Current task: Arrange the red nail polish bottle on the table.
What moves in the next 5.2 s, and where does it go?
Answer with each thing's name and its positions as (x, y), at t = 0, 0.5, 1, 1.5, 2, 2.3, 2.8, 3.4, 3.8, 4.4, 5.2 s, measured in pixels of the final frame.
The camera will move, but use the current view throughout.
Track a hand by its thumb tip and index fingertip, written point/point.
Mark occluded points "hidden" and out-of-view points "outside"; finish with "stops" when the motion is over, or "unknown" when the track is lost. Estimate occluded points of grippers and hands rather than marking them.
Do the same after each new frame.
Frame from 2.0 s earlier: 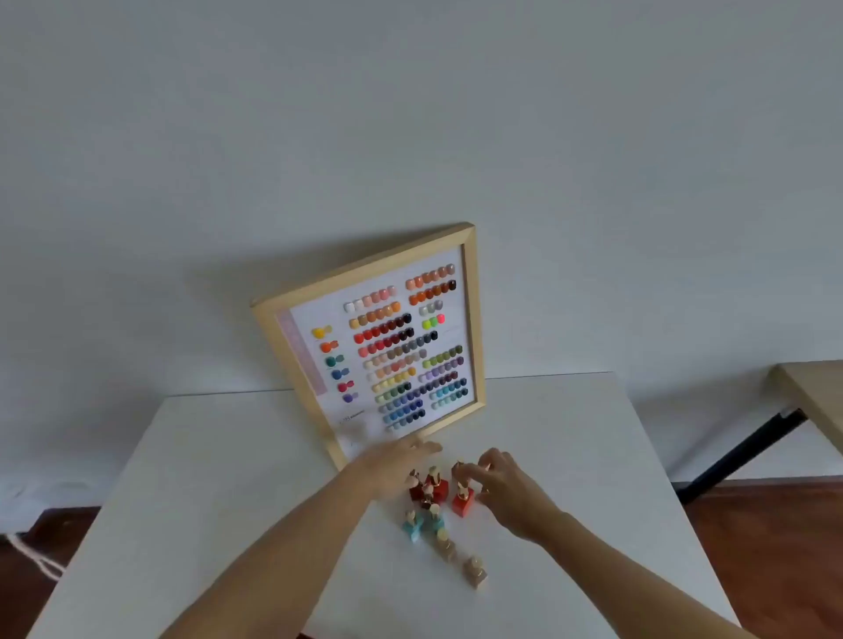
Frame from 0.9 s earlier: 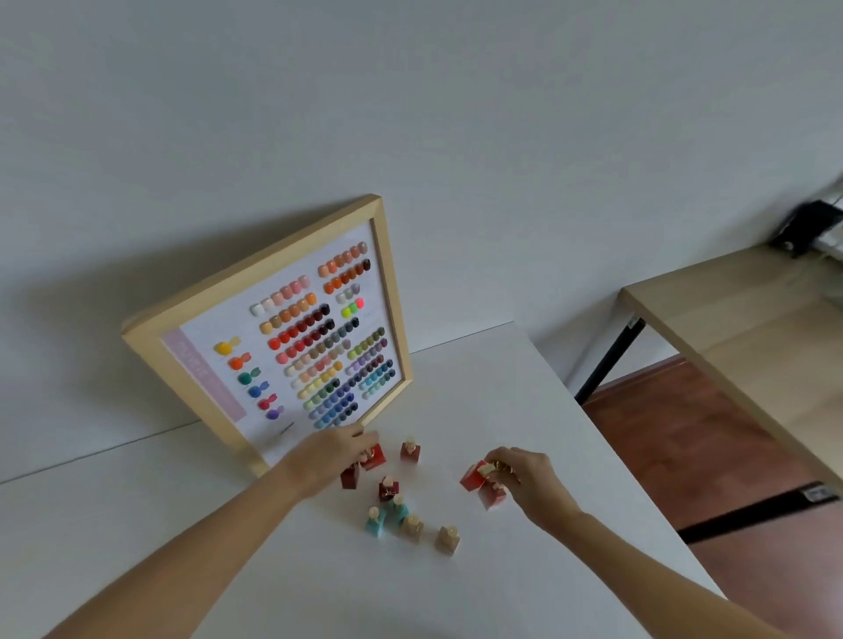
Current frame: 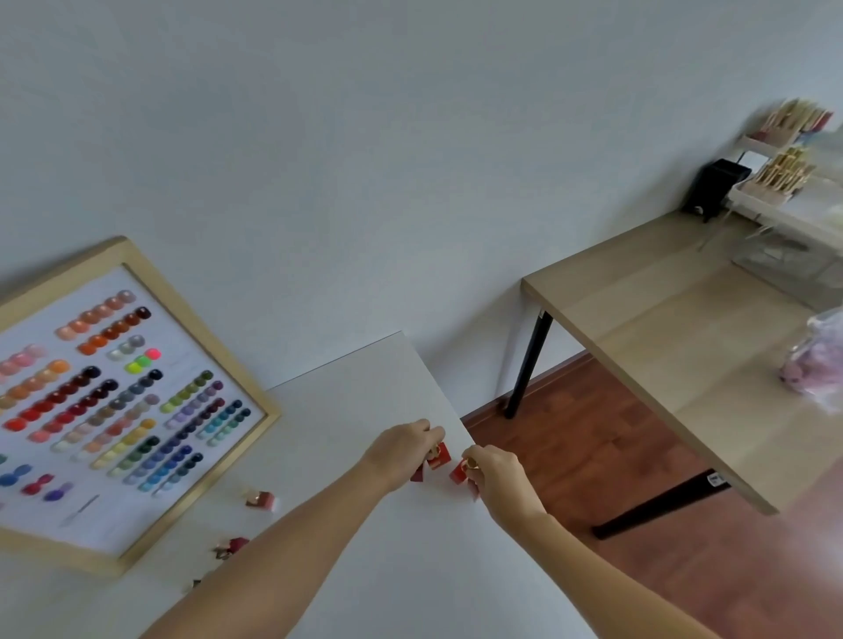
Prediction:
dark red nail polish bottle: (234, 547) (234, 547) (234, 547) (234, 547) (231, 554) (214, 545) (339, 504) (445, 477) (448, 473) (445, 471) (441, 469)
teal nail polish bottle: (208, 588) (208, 588) (208, 588) (208, 588) (208, 594) (188, 581) (312, 534) (432, 503) (438, 493) (435, 489) (431, 484)
dusty pink nail polish bottle: (474, 487) (473, 469) stops
pair of beige nail polish bottles: (285, 589) (285, 589) (285, 589) (285, 589) (282, 593) (280, 595) (437, 541) (468, 502) (461, 493) stops
left hand: (425, 445)/(426, 445) (424, 451)/(429, 433) (363, 486)/(364, 447) (186, 627)/(214, 532) (214, 564)/(220, 546) (194, 540)/(192, 535) (321, 496)/(319, 495) (434, 480)/(440, 478) (439, 472)/(449, 455) (322, 495)/(324, 455) (217, 572)/(231, 551)
right hand: (476, 464)/(467, 463) (467, 468)/(465, 435) (436, 526)/(443, 484) (255, 631)/(255, 563) (232, 604)/(213, 575) (276, 584)/(267, 580) (441, 531)/(438, 527) (478, 506)/(467, 487) (470, 490)/(456, 471) (407, 496)/(399, 484) (241, 509)/(225, 487)

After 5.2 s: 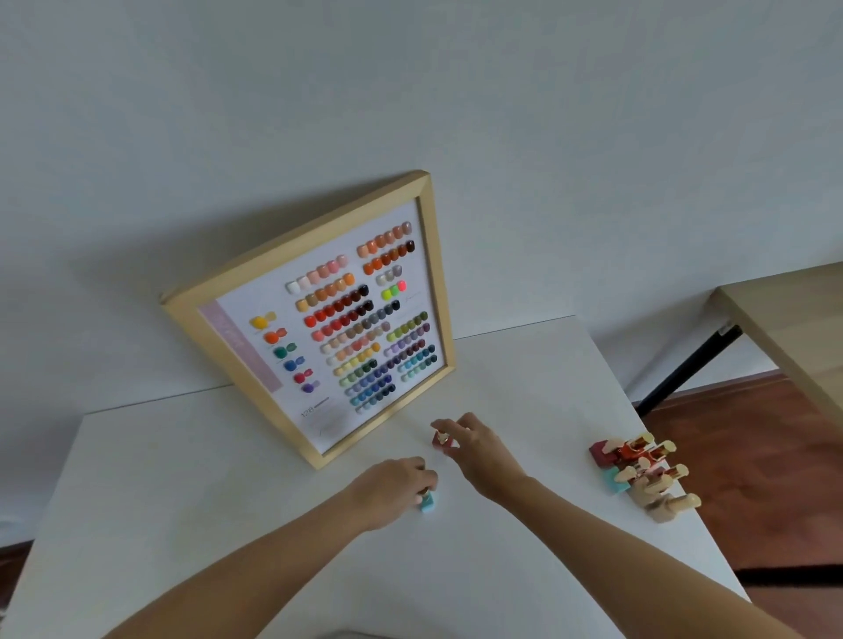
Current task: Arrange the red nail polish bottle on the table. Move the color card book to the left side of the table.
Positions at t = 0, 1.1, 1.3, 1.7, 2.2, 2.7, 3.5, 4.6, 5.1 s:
teal nail polish bottle: (427, 501) (591, 524) (642, 528) (668, 521) (678, 520) (700, 589) outside hidden hidden
dusty pink nail polish bottle: (443, 440) (640, 539) (674, 548) (690, 536) (697, 533) (723, 607) outside hidden hidden
left hand: (419, 494)/(430, 480) (587, 504)/(584, 496) (639, 514)/(630, 509) (665, 509)/(662, 498) (660, 505)/(661, 474) (592, 517)/(586, 486) outside outside outside
right hand: (443, 446)/(430, 422) (659, 539)/(650, 534) (701, 552)/(687, 541) (703, 537)/(682, 519) (704, 541)/(688, 506) (673, 573)/(660, 557) outside (119, 630)/(122, 604) outside

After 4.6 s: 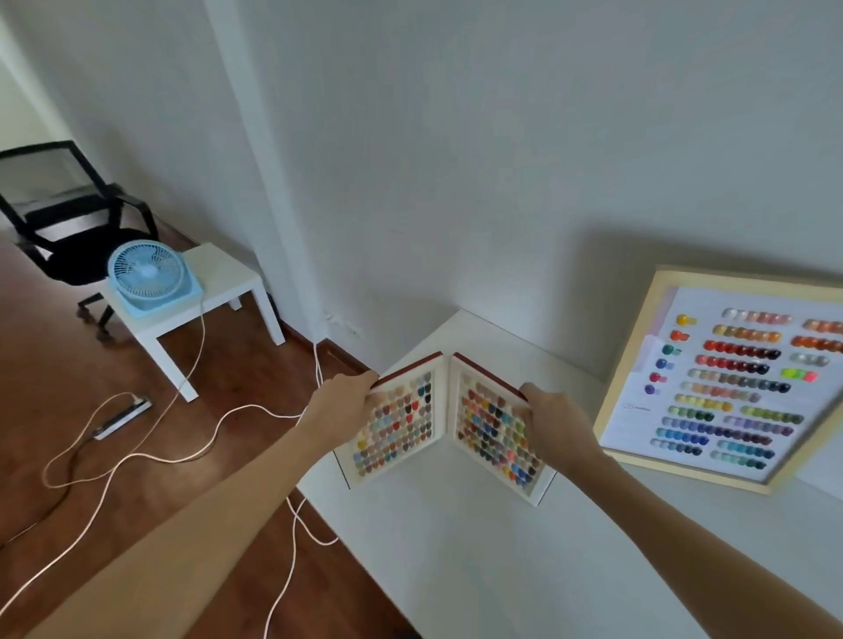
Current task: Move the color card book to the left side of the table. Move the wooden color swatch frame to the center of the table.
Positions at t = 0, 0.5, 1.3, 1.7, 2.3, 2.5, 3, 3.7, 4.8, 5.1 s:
color card book: (448, 408) (406, 352) (410, 360) stops
left hand: (381, 388)/(371, 390) (357, 334)/(348, 340) (440, 313)/(441, 287) (590, 379)/(599, 343) (634, 405)/(648, 340) (629, 401)/(647, 339) (631, 379)/(639, 320) (631, 361)/(647, 303) (671, 394)/(705, 342) (757, 474)/(803, 441)
right hand: (513, 412)/(517, 402) (457, 341)/(460, 336) (508, 329)/(514, 312) (666, 395)/(668, 373) (815, 459)/outside (823, 441)/outside (805, 435)/outside (806, 448)/outside outside outside

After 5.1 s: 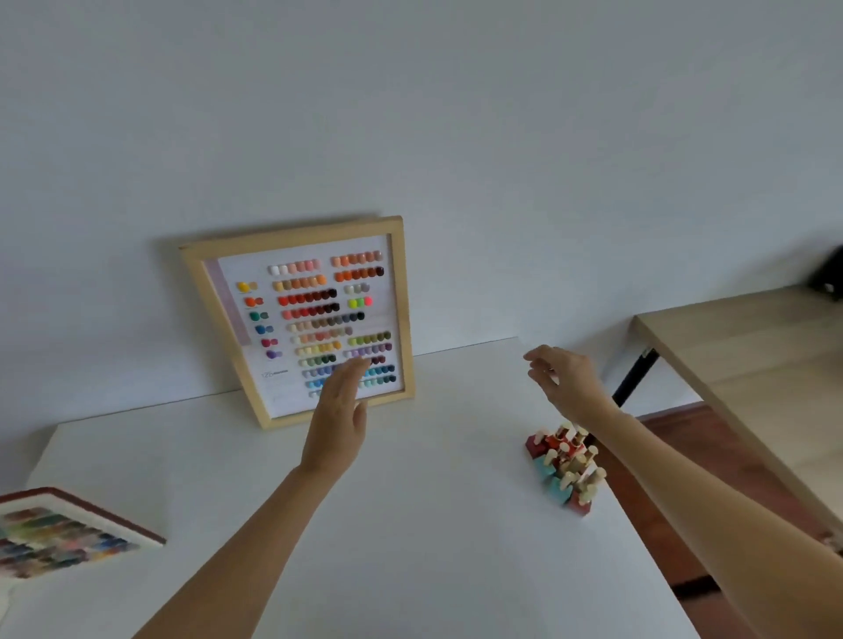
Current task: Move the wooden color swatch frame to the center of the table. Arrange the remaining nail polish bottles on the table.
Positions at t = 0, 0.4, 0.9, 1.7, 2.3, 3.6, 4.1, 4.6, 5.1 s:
bright red nail polish bottle: (570, 443) (570, 443) (570, 443) (567, 443) (522, 348) (508, 342) stops
bright red nail polish bottle: (556, 439) (556, 439) (556, 439) (558, 434) (517, 339) (504, 333) stops
dark red nail polish bottle: (537, 444) (537, 444) (537, 444) (527, 431) (493, 352) (489, 340) stops
left hand: (362, 400)/(366, 358) (465, 457)/(476, 430) (531, 444)/(539, 419) (531, 414)/(529, 411) (482, 343)/(494, 338) (483, 343)/(486, 342) (488, 378)/(481, 371) (560, 480)/(562, 456) (572, 484)/(566, 467)
right hand: (534, 371)/(527, 359) (625, 442)/(614, 436) (597, 433)/(589, 419) (564, 416)/(555, 413) (527, 330)/(523, 329) (513, 348)/(512, 350) (544, 373)/(541, 359) (578, 442)/(570, 434) (571, 452)/(559, 444)

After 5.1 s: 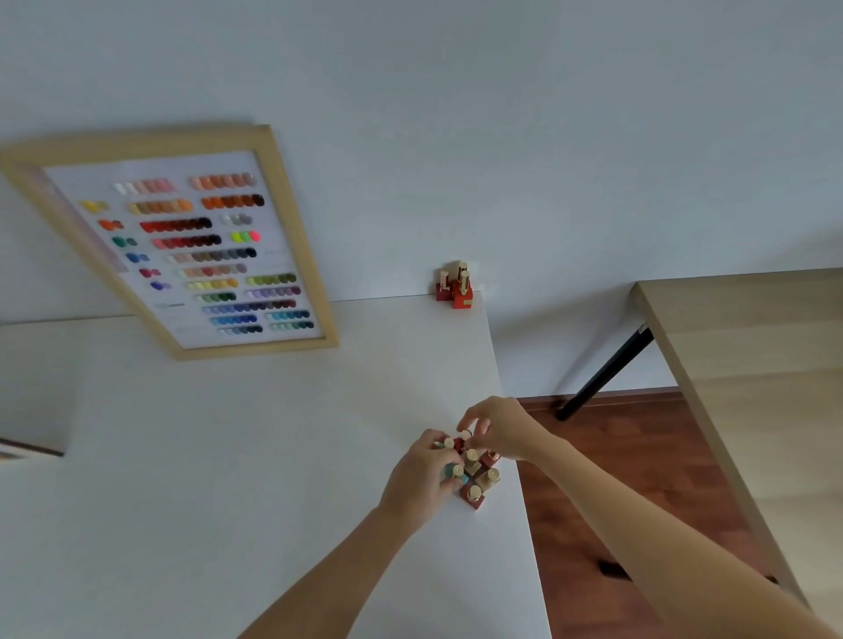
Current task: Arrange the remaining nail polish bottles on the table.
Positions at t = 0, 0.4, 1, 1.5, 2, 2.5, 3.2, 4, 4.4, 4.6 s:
dark red nail polish bottle: (462, 443) (464, 442) (471, 434) (470, 399) (449, 315) (441, 300) stops
teal nail polish bottle: (445, 447) (442, 447) (436, 443) (440, 439) (418, 325) (427, 293) (420, 290) (428, 287) stops
teal nail polish bottle: (456, 473) (451, 475) (445, 458) (438, 453) (421, 336) (427, 302) stops
left hand: (461, 479)/(463, 459) (451, 475)/(450, 461) (443, 468)/(461, 428) (442, 425)/(440, 424) (411, 310)/(413, 313) (420, 282)/(418, 287) (434, 309)/(419, 298) (440, 320)/(417, 312) (439, 417)/(436, 401) (443, 464)/(446, 459)
right hand: (469, 445)/(461, 432) (470, 433)/(462, 427) (478, 423)/(467, 417) (477, 387)/(467, 383) (456, 305)/(452, 304) (453, 290)/(446, 292) (470, 309)/(480, 287) (471, 315)/(481, 294) (527, 403)/(518, 388) (535, 448)/(524, 446)

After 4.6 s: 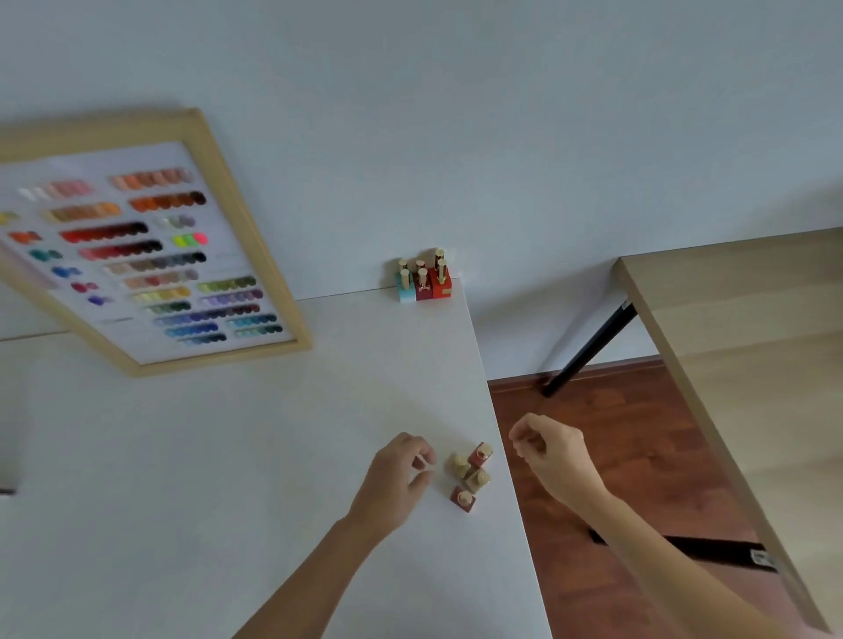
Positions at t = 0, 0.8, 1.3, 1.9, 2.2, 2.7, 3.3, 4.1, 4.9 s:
dusty pink nail polish bottle: (479, 455) (479, 455) (479, 455) (479, 455) (479, 455) (482, 453) (485, 457) (379, 341) (370, 287)
dusty pink nail polish bottle: (464, 498) (419, 512) (383, 483) (443, 481) (469, 468) (471, 472) (473, 477) (375, 363) (369, 302)
pair of beige nail polish bottles: (468, 473) (463, 473) (453, 479) (485, 526) (493, 534) (494, 535) (494, 525) (421, 362) (385, 297)
left hand: (430, 470)/(432, 465) (417, 516)/(413, 519) (378, 482)/(380, 484) (441, 473)/(435, 471) (471, 479)/(468, 472) (476, 460)/(477, 462) (471, 448)/(476, 448) (371, 343)/(375, 337) (362, 281)/(369, 277)
right hand: (524, 445)/(513, 444) (478, 494)/(478, 490) (446, 474)/(453, 444) (502, 516)/(496, 519) (513, 532)/(508, 537) (506, 531)/(506, 531) (508, 512)/(503, 517) (426, 343)/(418, 337) (390, 278)/(382, 270)

